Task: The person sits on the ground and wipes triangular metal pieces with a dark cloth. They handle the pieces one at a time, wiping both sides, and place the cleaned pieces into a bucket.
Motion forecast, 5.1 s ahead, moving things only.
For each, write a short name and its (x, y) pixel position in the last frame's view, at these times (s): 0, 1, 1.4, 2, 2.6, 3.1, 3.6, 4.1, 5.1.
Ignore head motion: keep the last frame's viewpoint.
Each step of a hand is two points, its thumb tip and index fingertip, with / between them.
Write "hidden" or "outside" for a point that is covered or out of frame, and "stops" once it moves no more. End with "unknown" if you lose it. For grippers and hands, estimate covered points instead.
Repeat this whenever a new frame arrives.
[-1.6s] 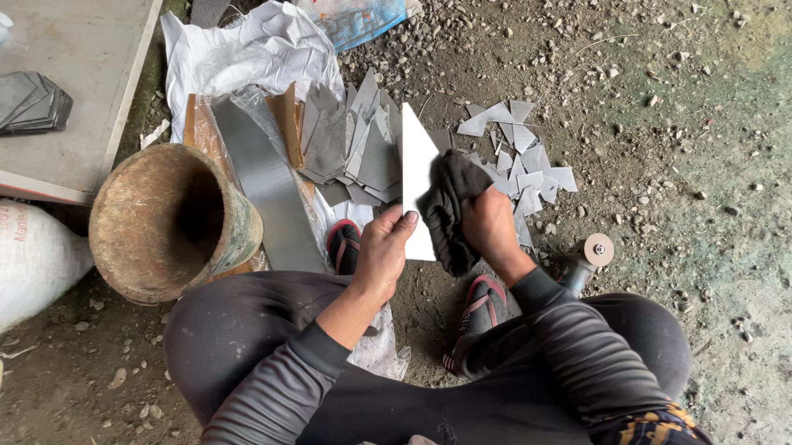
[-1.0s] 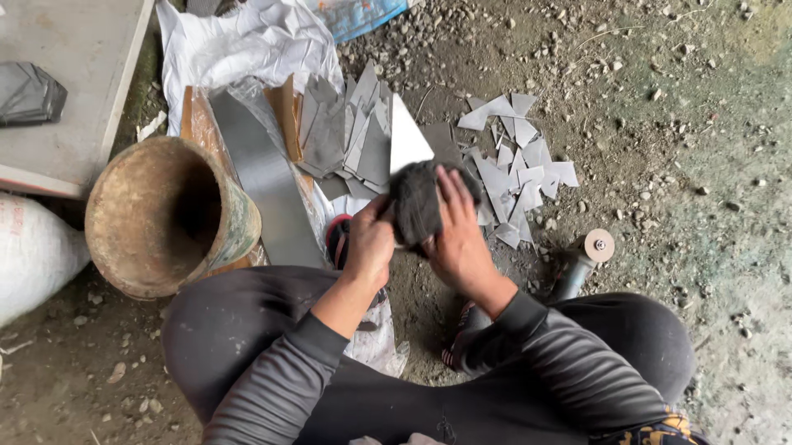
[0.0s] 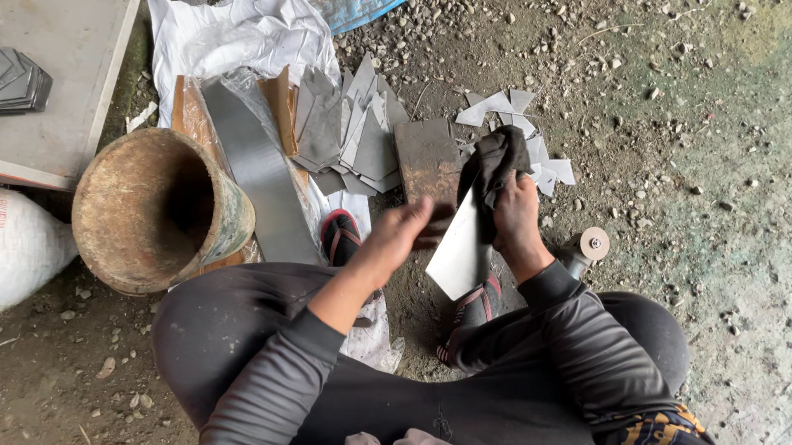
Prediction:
pointed sheet metal piece: (459, 251) (402, 150) (438, 224) (480, 246) (393, 174) (414, 197) (394, 168) (403, 194) (429, 196)
dark cloth: (493, 167) (427, 203) (458, 182) (438, 261) (437, 203) (482, 205) (429, 211) (458, 198) (469, 203)
left hand: (426, 203)/(447, 218) (400, 193)/(418, 202) (430, 216)/(421, 247) (430, 204)/(437, 191) (393, 177)/(401, 179) (356, 172)/(367, 178) (361, 166)/(372, 175) (376, 173)/(381, 182) (398, 208)/(405, 211)
right hand: (506, 167)/(484, 178) (464, 235)/(451, 185) (471, 195)/(475, 206) (432, 224)/(418, 180) (474, 228)/(466, 180) (473, 221)/(478, 224) (434, 266)/(424, 223) (465, 215)/(469, 182) (468, 205)/(480, 180)

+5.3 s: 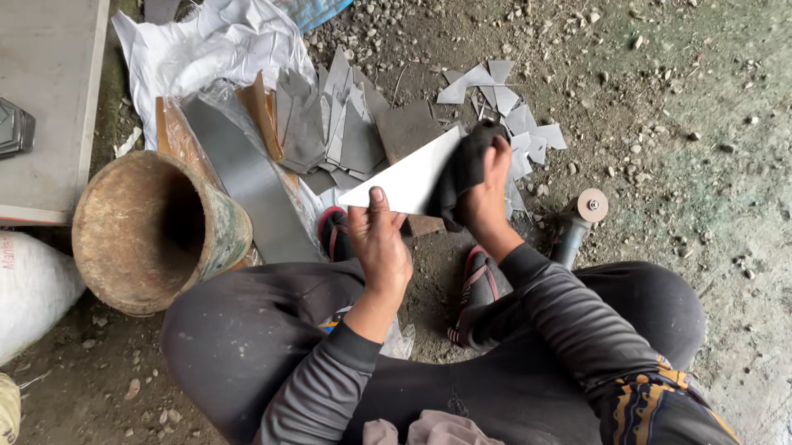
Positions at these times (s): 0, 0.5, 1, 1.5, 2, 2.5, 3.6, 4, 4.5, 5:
pointed sheet metal piece: (415, 180) (387, 183) (423, 197) (440, 227) (417, 207) (424, 205) (436, 215) (436, 212) (405, 201) (432, 192)
dark cloth: (467, 171) (458, 173) (486, 220) (441, 183) (467, 209) (462, 229) (408, 187) (410, 185) (443, 202) (381, 177)
left hand: (373, 196)/(380, 190) (389, 182)/(396, 171) (358, 194)/(364, 182) (378, 194)/(385, 191) (358, 190)/(363, 191) (371, 181)/(376, 184) (399, 204)/(399, 190) (402, 200)/(400, 194) (434, 209)/(425, 206) (364, 173)/(359, 181)
right hand: (459, 190)/(459, 163) (438, 210)/(449, 164) (515, 200)/(497, 186) (470, 195)/(440, 197) (488, 193)/(466, 194) (450, 213)/(442, 211) (449, 216)/(442, 222) (449, 216)/(443, 220) (453, 212)/(445, 214) (449, 208)/(451, 205)

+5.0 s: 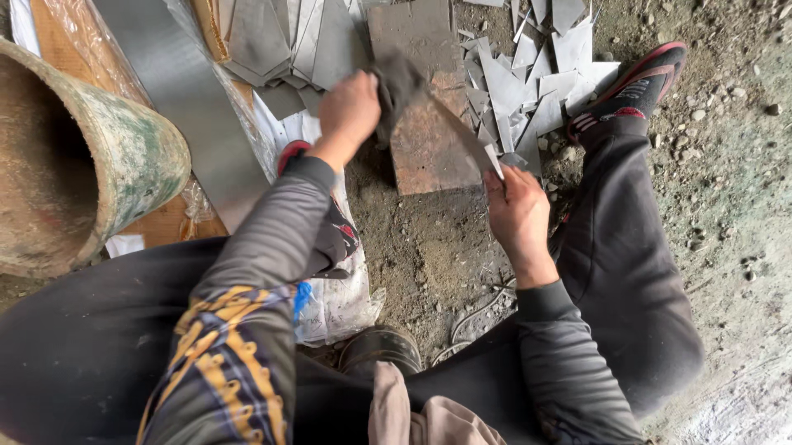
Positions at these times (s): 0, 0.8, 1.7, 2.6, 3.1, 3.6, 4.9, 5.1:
pointed sheet metal piece: (470, 142) (437, 170) (437, 165) (445, 187) (434, 172) (473, 132) (407, 154) (405, 156)
dark cloth: (397, 89) (407, 104) (423, 231) (579, 166) (461, 225) (521, 181) (414, 138) (445, 127)
left hand: (373, 79)/(364, 88) (394, 115)/(390, 111) (431, 202)/(419, 213) (437, 182)/(433, 192) (421, 201)/(419, 206) (449, 139)/(444, 142) (395, 173)/(393, 193) (385, 169)/(397, 179)
right hand: (489, 175)/(491, 167) (461, 204)/(447, 180) (454, 194)/(473, 165) (609, 153)/(601, 147) (469, 198)/(469, 200) (530, 173)/(529, 154) (421, 147)/(423, 127) (442, 129)/(448, 107)

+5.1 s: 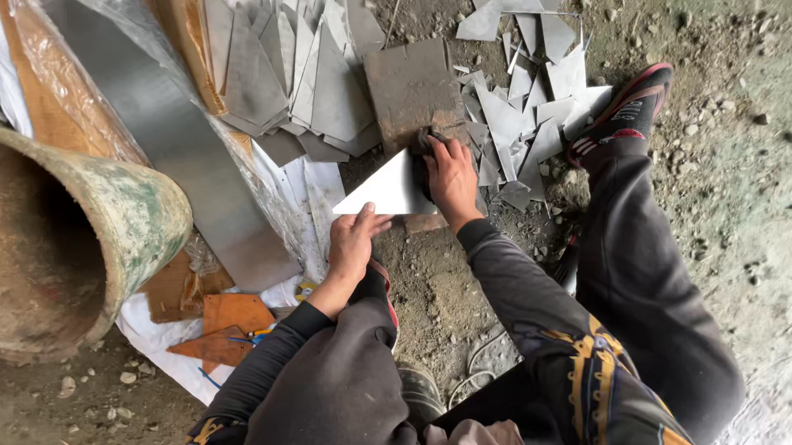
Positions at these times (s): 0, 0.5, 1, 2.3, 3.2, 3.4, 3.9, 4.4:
pointed sheet metal piece: (390, 192) (373, 194) (411, 163) (422, 186) (419, 189) (423, 185) (405, 192) outside
dark cloth: (428, 161) (398, 167) (357, 182) (514, 173) (390, 229) (406, 213) (449, 216) (452, 270)
left hand: (370, 207)/(383, 215) (371, 203)/(380, 213) (375, 209)/(375, 209) (375, 208)/(401, 195) (362, 186)/(397, 202) (358, 188)/(404, 201) (390, 202)/(395, 201) outside
right hand: (425, 163)/(428, 141) (409, 178)/(402, 151) (378, 206)/(352, 184) (513, 162)/(520, 145) (398, 245)/(392, 218) (406, 223)/(403, 199) (442, 217)/(443, 201) (444, 257)/(445, 237)

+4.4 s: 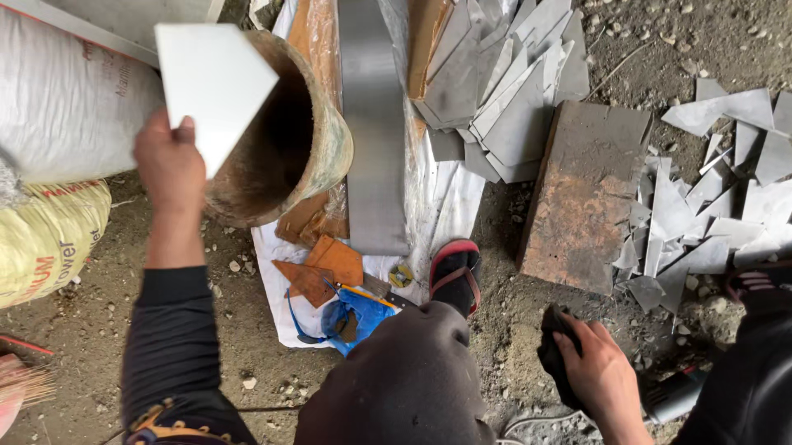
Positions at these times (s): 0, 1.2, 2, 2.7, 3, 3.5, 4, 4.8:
pointed sheet metal piece: (210, 87) (253, 100) (260, 136) (445, 158) (450, 197) (324, 85) (247, 106) hidden
dark cloth: (561, 352) (545, 337) (547, 339) (543, 343) stops
left hand: (190, 121)/(197, 114) (236, 121)/(242, 124) (236, 158)/(238, 155) (411, 181)/(418, 189) (422, 211)/(419, 207) (298, 133)/(306, 130) (237, 139)/(242, 137) (306, 131)/(289, 133)
right hand: (560, 336)/(566, 317) (543, 323)/(550, 305) (543, 325)/(550, 309) (540, 328)/(545, 313) stops

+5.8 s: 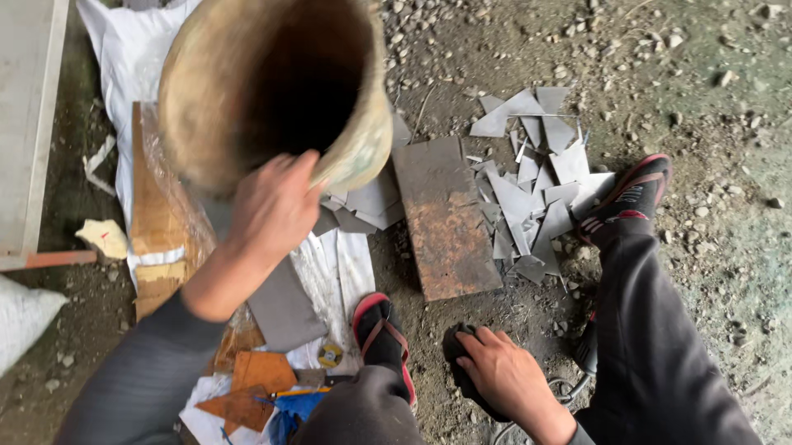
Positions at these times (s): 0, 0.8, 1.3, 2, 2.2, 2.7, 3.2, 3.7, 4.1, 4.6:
dark cloth: (465, 361) (460, 355) (458, 369) (455, 370) (453, 368) (453, 368) (456, 376) (589, 356) (599, 344) (591, 289)
worn dirty bucket: (278, 93) (456, 26) (465, 85) stops
left hand: (317, 184)/(311, 170) (436, 90)/(438, 90) (349, 156)/(339, 144) (381, 170)/(349, 166) (383, 173)/(350, 163) (384, 169)/(347, 156) (369, 164)/(350, 160) (342, 198)/(321, 184) (294, 281)/(281, 271) (352, 186)/(342, 178)
right hand: (461, 361)/(460, 333) (462, 367)/(463, 342) (457, 370)/(453, 338) (453, 372)/(451, 343) (451, 370)/(449, 342) (453, 371)/(451, 343) (456, 375)/(455, 349) (586, 357)/(601, 315) (587, 328)/(597, 287) (587, 280)/(588, 246)

